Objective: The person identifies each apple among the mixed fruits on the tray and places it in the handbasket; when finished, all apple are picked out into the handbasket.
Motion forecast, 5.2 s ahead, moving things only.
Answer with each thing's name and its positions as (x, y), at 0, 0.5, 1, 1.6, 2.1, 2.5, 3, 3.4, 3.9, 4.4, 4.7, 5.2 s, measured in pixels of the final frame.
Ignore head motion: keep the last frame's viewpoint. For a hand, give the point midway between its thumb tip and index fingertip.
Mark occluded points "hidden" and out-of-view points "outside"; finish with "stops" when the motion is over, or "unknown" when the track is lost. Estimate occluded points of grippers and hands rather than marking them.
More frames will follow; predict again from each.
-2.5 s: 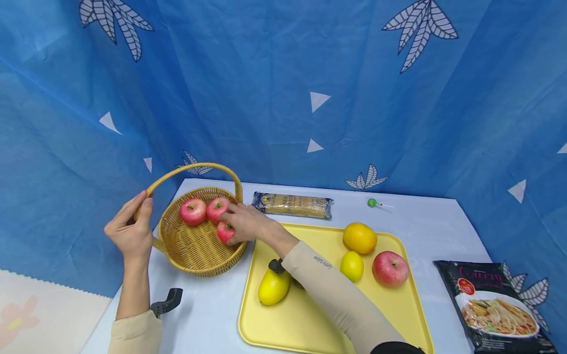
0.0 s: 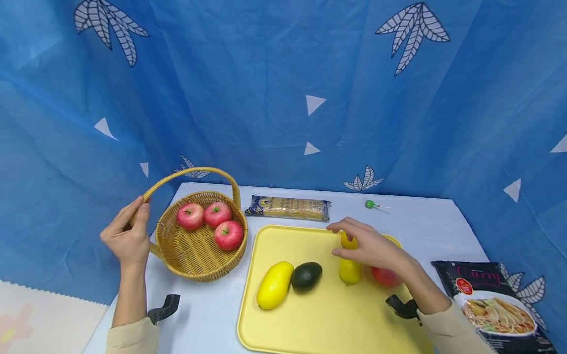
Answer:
red apple: (387, 273) (387, 273) (388, 269) (387, 271) (386, 272) (386, 272) (385, 272) (384, 273) (383, 272) (380, 270) (378, 271) (376, 271)
right hand: (329, 244) (365, 251) (382, 267) (381, 274) (381, 276) (380, 276) (379, 275) (379, 275) (377, 275) (374, 273) (371, 273) (369, 275)

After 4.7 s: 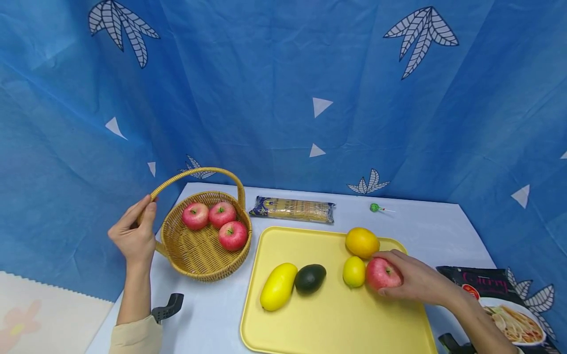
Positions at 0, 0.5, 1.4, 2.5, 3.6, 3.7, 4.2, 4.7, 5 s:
red apple: (383, 274) (380, 274) (371, 270) (351, 265) (330, 268) (328, 268) (320, 266) (314, 265) (310, 264)
right hand: (375, 277) (373, 279) (364, 275) (344, 272) (322, 273) (320, 273) (311, 271) (305, 269) (302, 268)

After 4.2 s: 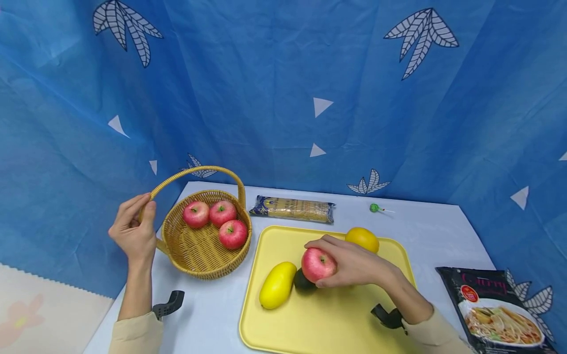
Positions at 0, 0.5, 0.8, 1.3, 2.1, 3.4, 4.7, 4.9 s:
red apple: (319, 265) (313, 264) (310, 263) (303, 260) (290, 260) (267, 257) (242, 257) (239, 256)
right hand: (310, 269) (304, 268) (301, 266) (294, 264) (281, 264) (256, 261) (231, 261) (228, 260)

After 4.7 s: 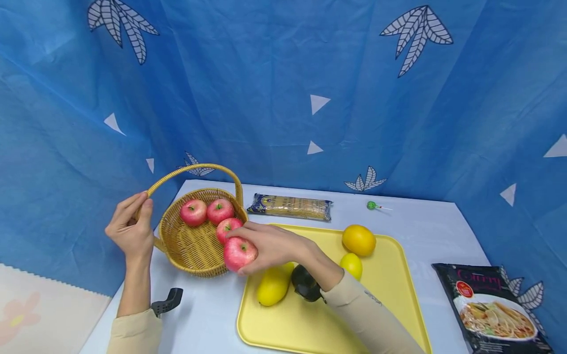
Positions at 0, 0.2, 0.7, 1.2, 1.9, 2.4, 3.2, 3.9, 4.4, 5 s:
red apple: (240, 254) (238, 253) (229, 252) (220, 251) (212, 249) (211, 249) (210, 249) (208, 242) (206, 244) (206, 249)
right hand: (229, 258) (226, 257) (219, 256) (210, 255) (202, 254) (200, 252) (199, 252) (198, 246) (196, 248) (196, 252)

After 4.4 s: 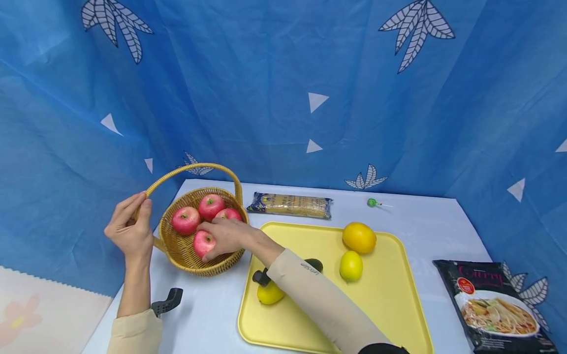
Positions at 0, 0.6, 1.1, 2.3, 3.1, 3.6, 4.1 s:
right hand: (195, 247) (195, 252) (195, 250) (198, 241) (200, 239) (213, 239) (257, 237)

